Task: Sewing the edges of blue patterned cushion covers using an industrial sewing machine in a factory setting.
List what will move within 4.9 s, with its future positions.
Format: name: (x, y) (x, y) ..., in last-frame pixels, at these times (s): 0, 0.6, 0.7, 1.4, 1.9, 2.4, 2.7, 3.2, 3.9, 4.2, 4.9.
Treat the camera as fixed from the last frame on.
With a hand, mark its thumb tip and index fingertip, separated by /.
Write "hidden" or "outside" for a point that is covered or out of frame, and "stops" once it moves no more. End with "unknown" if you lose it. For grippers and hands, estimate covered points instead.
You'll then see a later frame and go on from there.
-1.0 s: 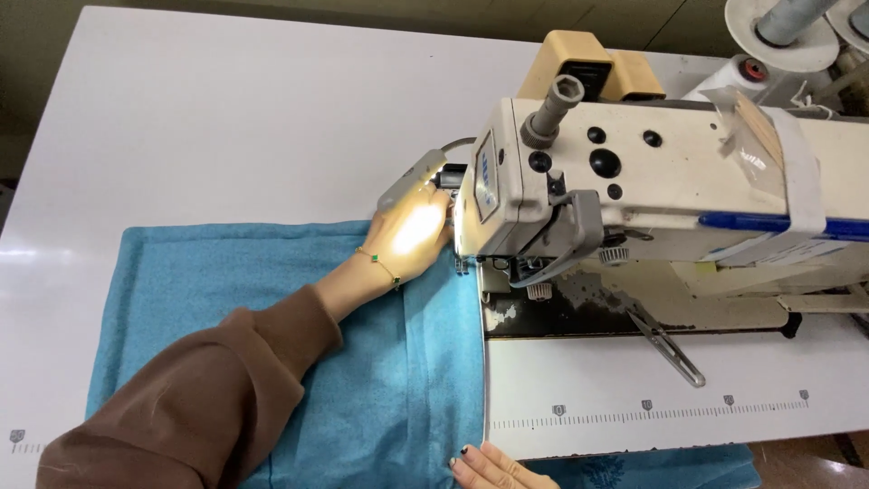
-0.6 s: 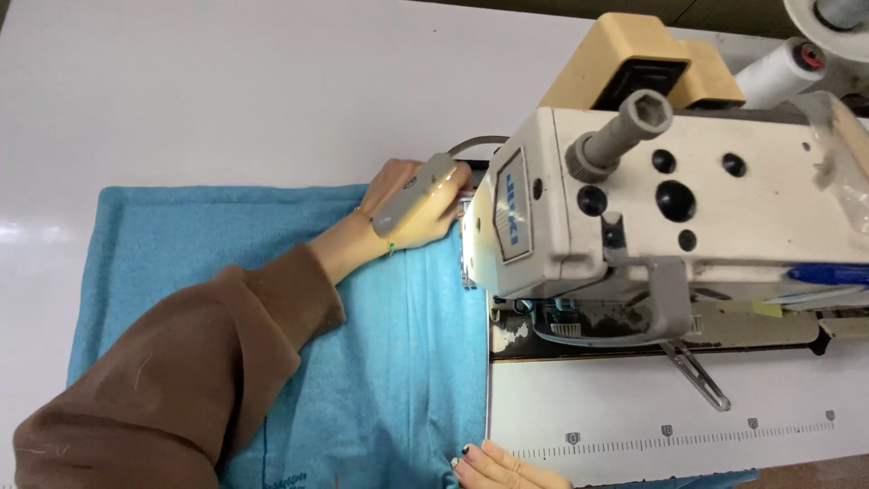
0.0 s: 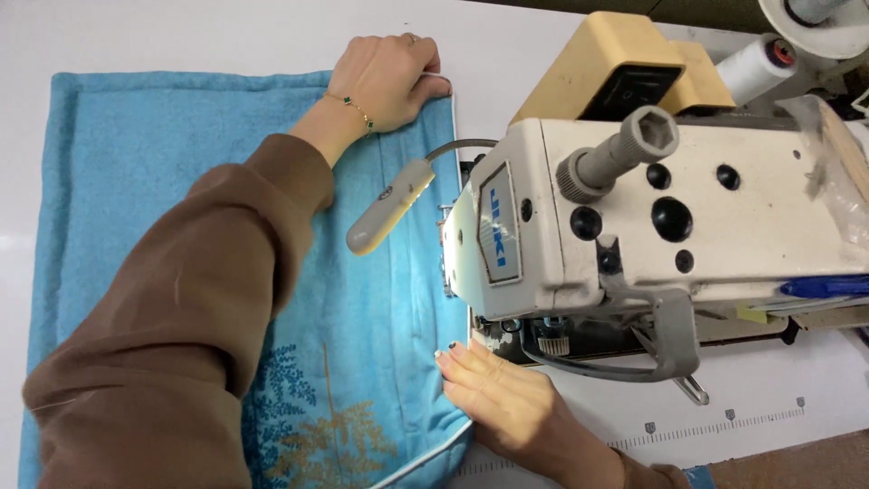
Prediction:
blue cushion cover with leaf pattern: (265, 292) (264, 398) (273, 400) (255, 338) (265, 220) (258, 155) (261, 157) (267, 102) (241, 91) (240, 89) (201, 165)
left hand: (448, 80)/(426, 74) (322, 313)/(298, 239) (334, 293)/(316, 227) (443, 216)/(432, 191) (466, 133)/(435, 89) (410, 4)/(435, 11) (455, 241)/(468, 189) (456, 185)/(434, 151) (424, 112)/(417, 48) (248, 34)/outside (6, 130)/(21, 121)
right hand: (455, 411)/(444, 389) outside outside unknown

